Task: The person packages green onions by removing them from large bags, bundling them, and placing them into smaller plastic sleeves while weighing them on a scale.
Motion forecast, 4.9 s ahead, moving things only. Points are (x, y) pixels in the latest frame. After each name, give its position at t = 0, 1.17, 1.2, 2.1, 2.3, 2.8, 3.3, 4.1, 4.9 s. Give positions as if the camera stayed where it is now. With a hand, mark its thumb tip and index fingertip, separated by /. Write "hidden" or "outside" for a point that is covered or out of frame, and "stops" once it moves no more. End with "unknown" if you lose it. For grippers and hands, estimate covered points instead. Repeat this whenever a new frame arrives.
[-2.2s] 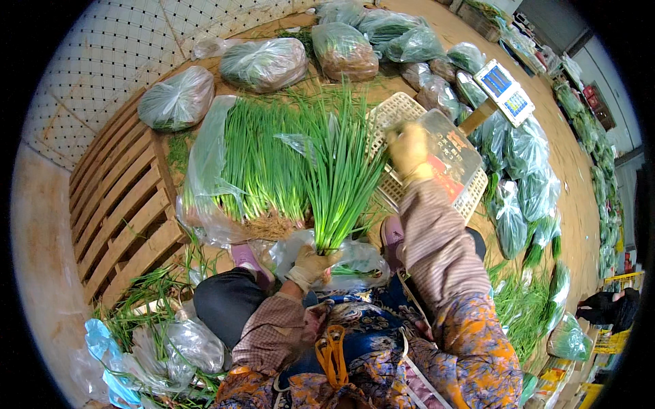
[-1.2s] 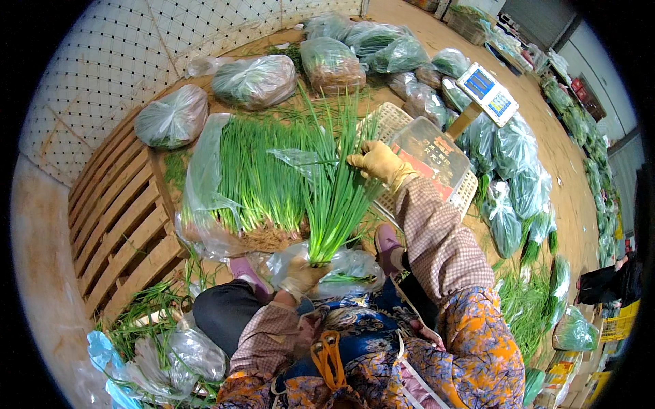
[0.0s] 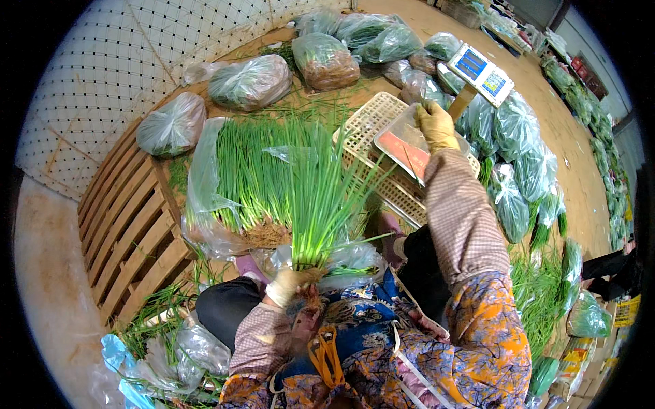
bunch of green onions: (317, 210) (293, 211) (294, 211) (350, 155) (254, 266) (313, 270) stops
bunch of green onions: hidden hidden hidden hidden hidden hidden (311, 176) (325, 186) (315, 156)
small clear plastic bag: (343, 266) (343, 266) (343, 266) (306, 264) (321, 253) (299, 264) (292, 257) (289, 244) (279, 230)
left hand: (318, 273)/(322, 264) (302, 261)/(313, 257) (302, 261)/(313, 258) (246, 228)/(259, 226) (228, 235)/(230, 228) (249, 280)/(258, 280) (260, 272)/(277, 268) (269, 256)/(288, 250) (234, 210)/(247, 206)
right hand: (416, 110)/(417, 108) (357, 224)/(352, 204) (356, 222)/(352, 207) (328, 207)/(323, 192) (301, 264)/(297, 249) (337, 205)/(335, 218) (328, 195)/(335, 181) (325, 220)/(340, 218) (325, 196)/(312, 191)

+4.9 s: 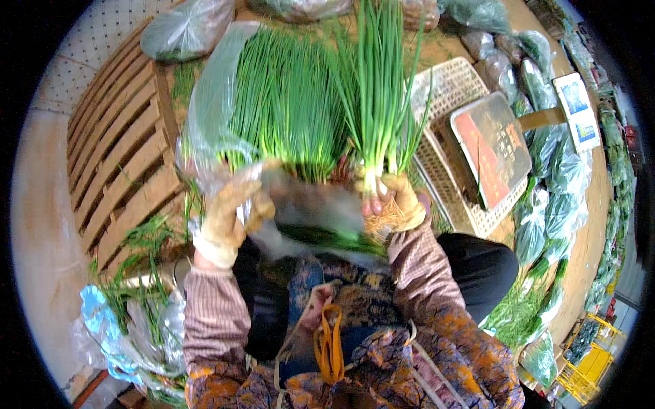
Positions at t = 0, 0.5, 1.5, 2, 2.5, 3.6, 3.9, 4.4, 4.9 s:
bunch of green onions: (381, 118) (327, 238) hidden hidden hidden hidden hidden hidden hidden
bunch of green onions: hidden (351, 134) (370, 125) (337, 98) (266, 153) (250, 145) (254, 145) (257, 162) (241, 167)
small clear plastic bag: (312, 220) (310, 244) (315, 196) (298, 222) (266, 340) stops
left hand: (251, 182)/(269, 169) (228, 244)/(249, 220) (257, 254)/(271, 245) (252, 172)/(268, 153) (303, 207)/(317, 180) (296, 173)/(295, 155) (299, 170)/(303, 153) (297, 164)/(299, 151) (276, 170)/(280, 165)
right hand: (381, 179)/(363, 164) (366, 250)/(356, 220) (376, 166)/(377, 175) (360, 177)/(344, 167) (332, 217)/(316, 201) (299, 170)/(311, 166) (300, 169)/(310, 171) outside (264, 142)/(273, 140)

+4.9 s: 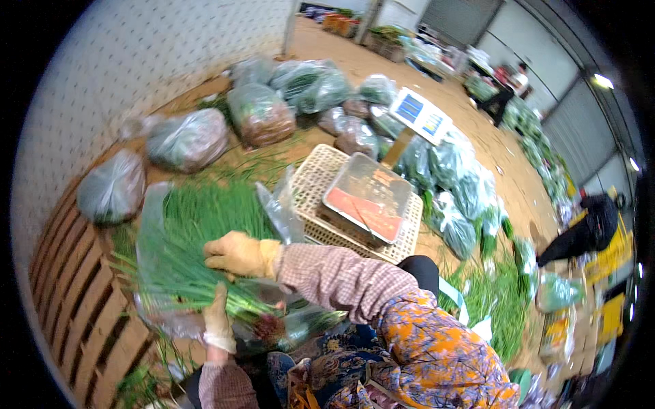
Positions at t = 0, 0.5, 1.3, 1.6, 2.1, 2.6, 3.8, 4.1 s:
bunch of green onions: (200, 286) (212, 285) (222, 282) (283, 325) hidden hidden hidden hidden
small clear plastic bag: (297, 322) (297, 322) (270, 322) (275, 309) (307, 306) (386, 175) (369, 195) (381, 198)
left hand: (223, 288)/(225, 285) (219, 284)/(224, 280) (187, 310)/(210, 296) (176, 294)/(199, 280) (195, 349)/(177, 316) (383, 95)/(372, 76) (335, 203)/(322, 194) (236, 241)/(232, 234)
right hand: (209, 266)/(214, 264) (235, 204)/(265, 171) (275, 303)/(259, 281) (308, 318)/(300, 309) (390, 255)/(393, 246) (485, 151)/(483, 155) (434, 217)/(447, 191) (316, 305)/(308, 297)

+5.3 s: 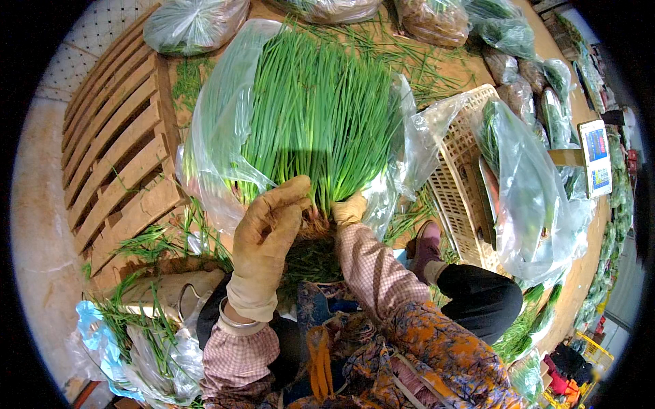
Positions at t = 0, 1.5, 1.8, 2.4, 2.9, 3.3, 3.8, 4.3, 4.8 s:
bunch of green onions: (348, 148) (409, 198) (380, 211) (389, 238) (392, 245) (340, 251) (473, 276) (530, 173) (543, 187)
small clear plastic bag: (532, 194) (532, 194) (532, 194) (532, 194) (532, 194) (532, 194) (532, 194) (553, 189) (550, 201)
left hand: (295, 210)/(299, 189) (399, 276)/(403, 252) (380, 274)/(379, 255) (374, 306)/(382, 295) (373, 313)/(381, 304) (383, 309)/(393, 286) (509, 263)/(511, 243) (574, 163)/(567, 156) (548, 177)/(543, 149)
right hand: (331, 201)/(357, 190) (380, 262)/(377, 244) (357, 315)/(365, 281) (498, 249)/(510, 228) (503, 222)/(509, 213) (422, 335)/(459, 268) (529, 278)/(550, 254) (549, 194)/(552, 187) (570, 268)/(598, 271)

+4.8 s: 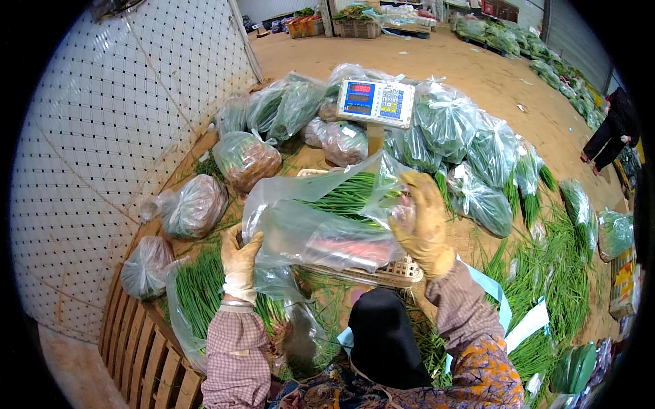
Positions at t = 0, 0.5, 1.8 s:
left hand: (261, 234)/(250, 225) (223, 254)/(216, 242) (202, 339)/(202, 330)
right hand: (396, 216)/(409, 176) (341, 244)/(334, 207) (278, 320)/(284, 312)

